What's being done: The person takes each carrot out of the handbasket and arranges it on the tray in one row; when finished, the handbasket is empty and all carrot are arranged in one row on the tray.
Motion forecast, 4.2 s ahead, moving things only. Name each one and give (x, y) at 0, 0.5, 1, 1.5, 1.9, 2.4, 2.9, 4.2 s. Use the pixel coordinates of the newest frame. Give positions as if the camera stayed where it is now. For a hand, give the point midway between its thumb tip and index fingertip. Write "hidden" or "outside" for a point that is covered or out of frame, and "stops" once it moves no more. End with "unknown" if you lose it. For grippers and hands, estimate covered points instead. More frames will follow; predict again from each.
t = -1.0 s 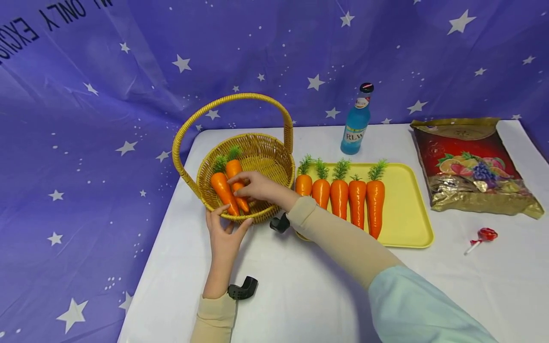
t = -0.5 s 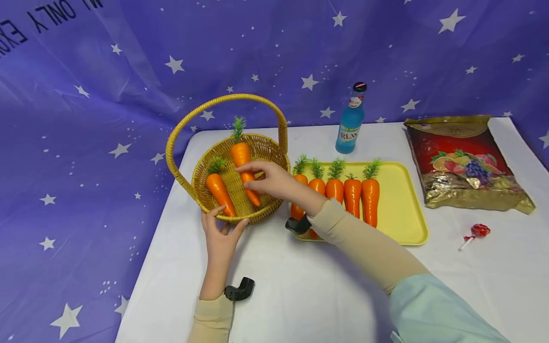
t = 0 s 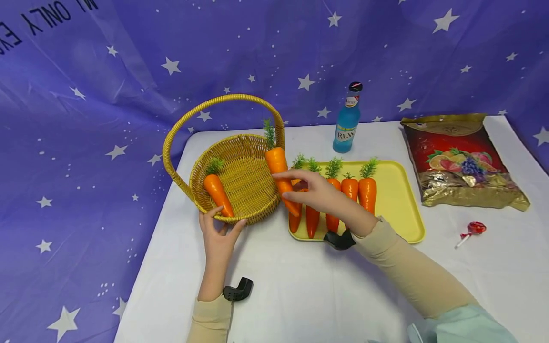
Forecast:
orange toy carrot with green top: (281, 176) (354, 189) (389, 198) (388, 200) stops
right hand: (276, 187) (349, 195) (383, 204) (381, 211) (379, 211) (341, 189) (249, 179) (208, 199)

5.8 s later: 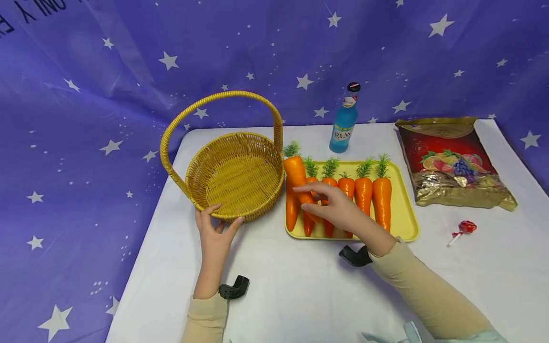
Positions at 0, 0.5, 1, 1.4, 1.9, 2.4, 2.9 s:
orange toy carrot with green top: (299, 182) (363, 182) (411, 193) (403, 196) stops
right hand: (296, 198) (358, 195) (403, 202) (398, 205) (394, 207) stops

